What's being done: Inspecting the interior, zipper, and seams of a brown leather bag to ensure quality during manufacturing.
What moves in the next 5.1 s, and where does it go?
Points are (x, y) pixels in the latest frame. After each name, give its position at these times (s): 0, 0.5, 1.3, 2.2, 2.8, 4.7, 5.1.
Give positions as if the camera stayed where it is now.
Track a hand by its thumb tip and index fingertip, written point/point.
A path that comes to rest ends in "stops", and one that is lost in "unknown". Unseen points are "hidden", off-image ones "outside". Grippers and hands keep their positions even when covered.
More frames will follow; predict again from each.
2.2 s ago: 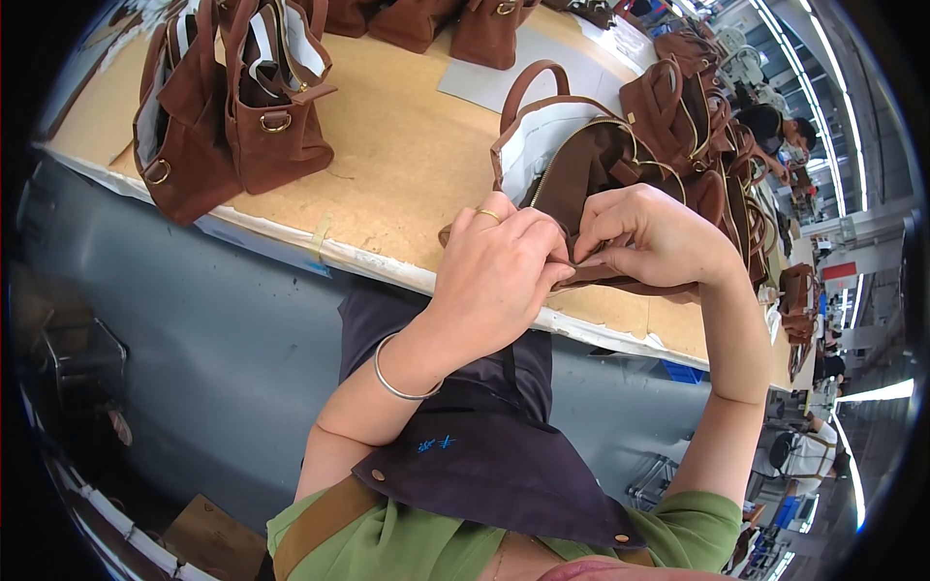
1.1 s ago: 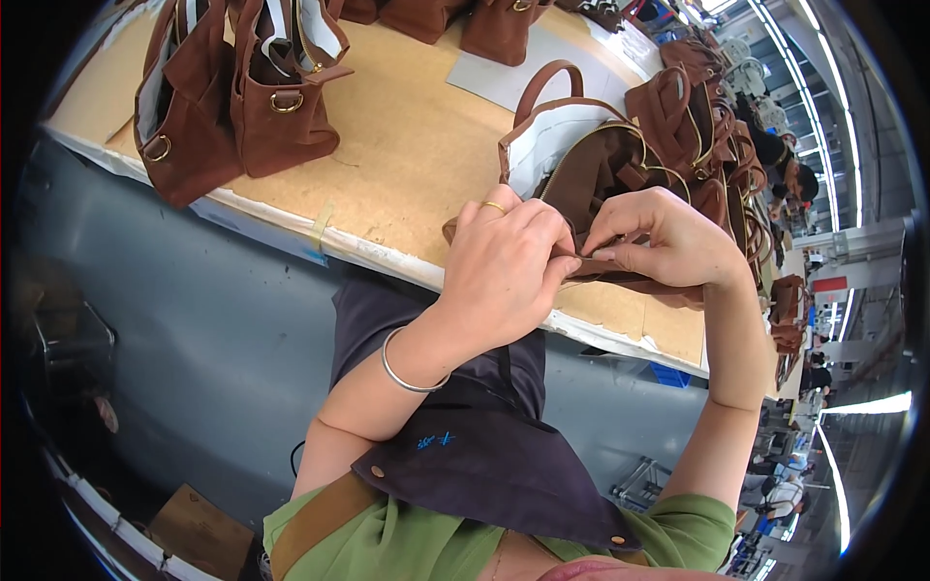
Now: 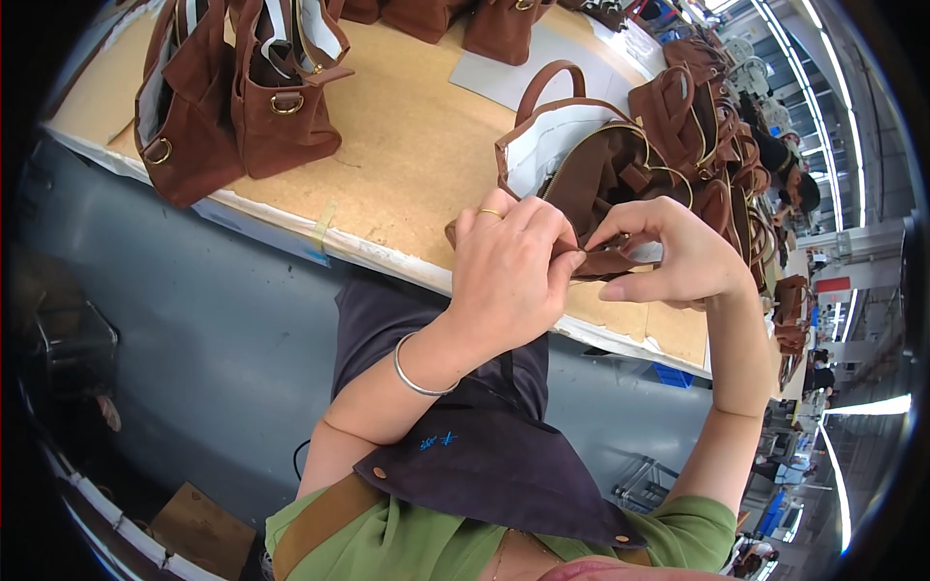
left hand: (569, 259)/(563, 246) (566, 261)/(567, 240) (550, 266)/(548, 247) (547, 265)/(547, 251) (551, 269)/(554, 249) (582, 254)/(578, 243) (582, 254)/(572, 242)
right hand: (606, 272)/(590, 258) (592, 269)/(587, 256) (594, 273)/(587, 258) (580, 270)/(581, 254) (597, 265)/(591, 231) (612, 250)/(611, 238) (609, 245)/(607, 233)

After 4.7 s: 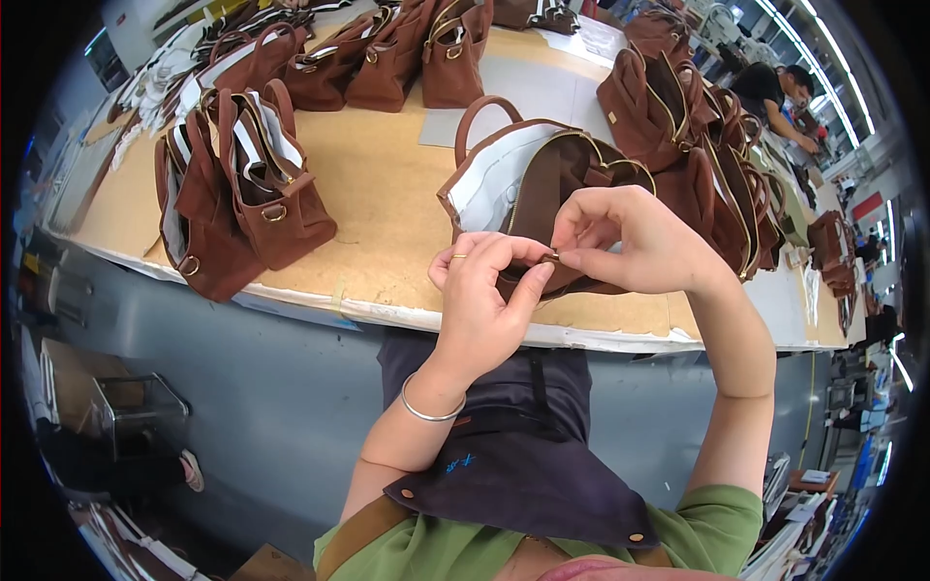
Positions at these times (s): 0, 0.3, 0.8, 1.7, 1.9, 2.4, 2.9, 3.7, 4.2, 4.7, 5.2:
brown leather handbag with gold zipper: (545, 203) (544, 202) (541, 204) (542, 209) (542, 209) (540, 207) (534, 215) (527, 215) (541, 216) (519, 218) (537, 231)
left hand: (547, 272)/(542, 262) (547, 271)/(537, 263) (547, 269)/(537, 261) (538, 270)/(531, 262) (538, 267)/(530, 264) (526, 262)/(520, 253) (541, 288)/(527, 278) (548, 288)/(534, 287) (445, 223)/(468, 196) (499, 281)/(488, 262) (516, 291)/(533, 251)
right hand: (571, 260)/(568, 249) (569, 256)/(564, 246) (565, 261)/(563, 248) (562, 261)/(569, 258) (558, 266)/(567, 259) (559, 271)/(562, 258) (563, 270)/(562, 252) (550, 269)/(555, 260) (542, 291)/(546, 274) (626, 257)/(630, 243) (646, 250)/(651, 238)

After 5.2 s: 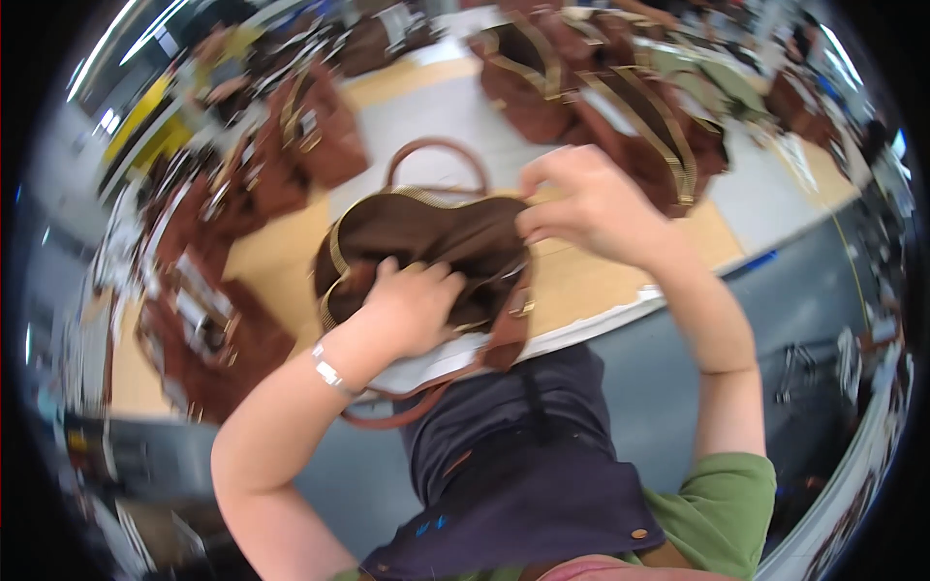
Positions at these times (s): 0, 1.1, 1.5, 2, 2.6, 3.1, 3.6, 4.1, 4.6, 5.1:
brown leather handbag with gold zipper: (429, 276) (446, 266) (425, 264) (414, 276) (418, 273) stops
left hand: (447, 332)/(449, 288) (439, 306)/(448, 289) (443, 330)/(440, 330) (421, 350)/(417, 337) (417, 325)/(416, 317) (414, 333)/(412, 325) (422, 319)/(412, 315) (426, 315)/(412, 309) (430, 314)/(417, 309) (420, 303)/(410, 297)
right hand: (541, 243)/(537, 229) (488, 291)/(484, 281) (473, 283)/(465, 278) (448, 320)/(451, 314) (455, 309)/(456, 303) (461, 305)/(454, 304) (464, 309)/(461, 314) (470, 309)/(462, 310) (460, 326)/(468, 314) (458, 304)/(454, 296)

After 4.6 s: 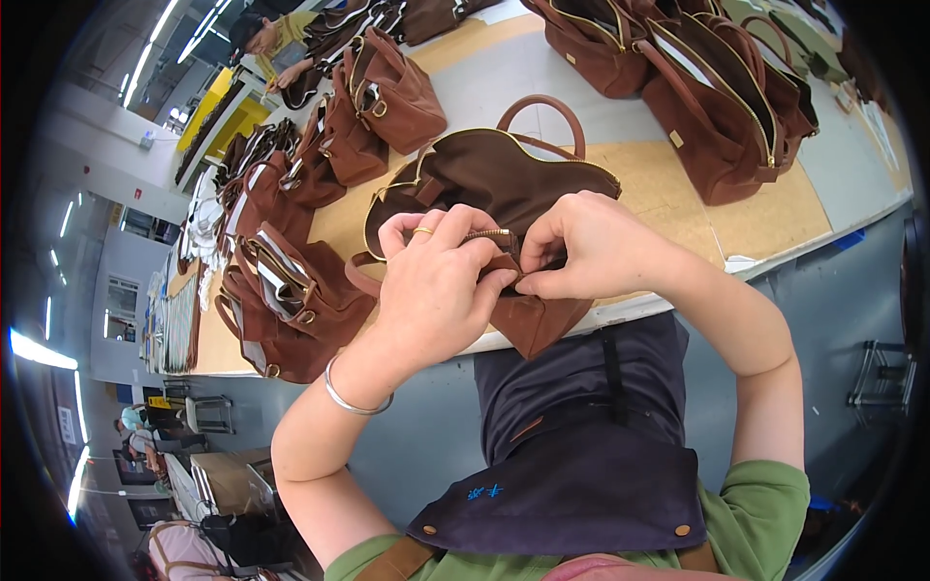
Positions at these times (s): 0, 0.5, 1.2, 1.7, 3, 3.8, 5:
left hand: (501, 276)/(488, 271) (490, 265)/(479, 259) (496, 251)/(481, 253) (503, 251)/(486, 254) (505, 255)/(486, 249) (508, 258)/(504, 252) (508, 281)/(506, 269)
right hand: (531, 290)/(541, 277) (529, 267)/(527, 257) (529, 248)/(519, 239) (534, 248)/(526, 242) (537, 240)/(541, 229) (551, 261)/(560, 245) (525, 295)/(535, 287)

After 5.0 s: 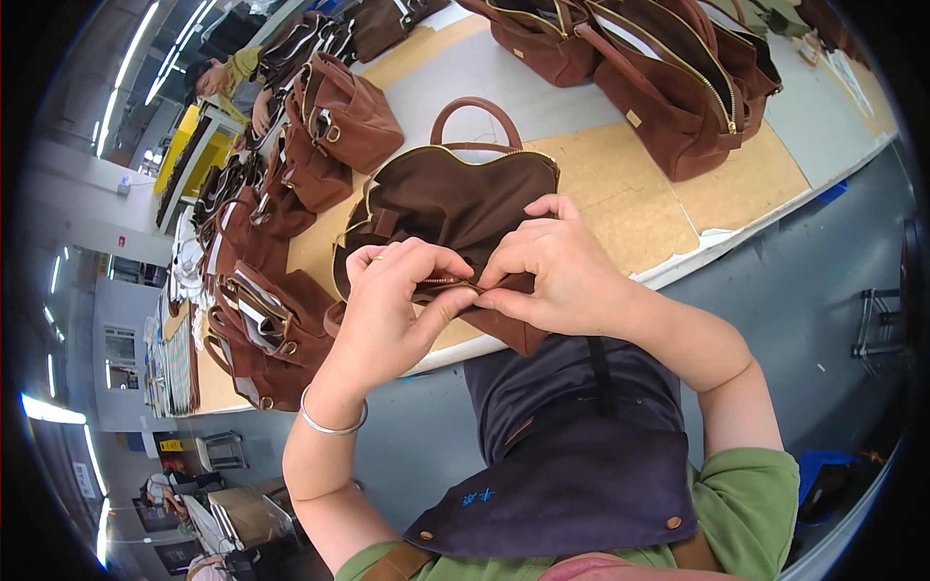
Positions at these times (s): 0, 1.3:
brown leather handbag with gold zipper: (453, 244) (406, 265)
left hand: (467, 292)/(463, 281) (459, 345)/(450, 319)
right hand: (489, 302)/(497, 294) (517, 310)/(500, 294)

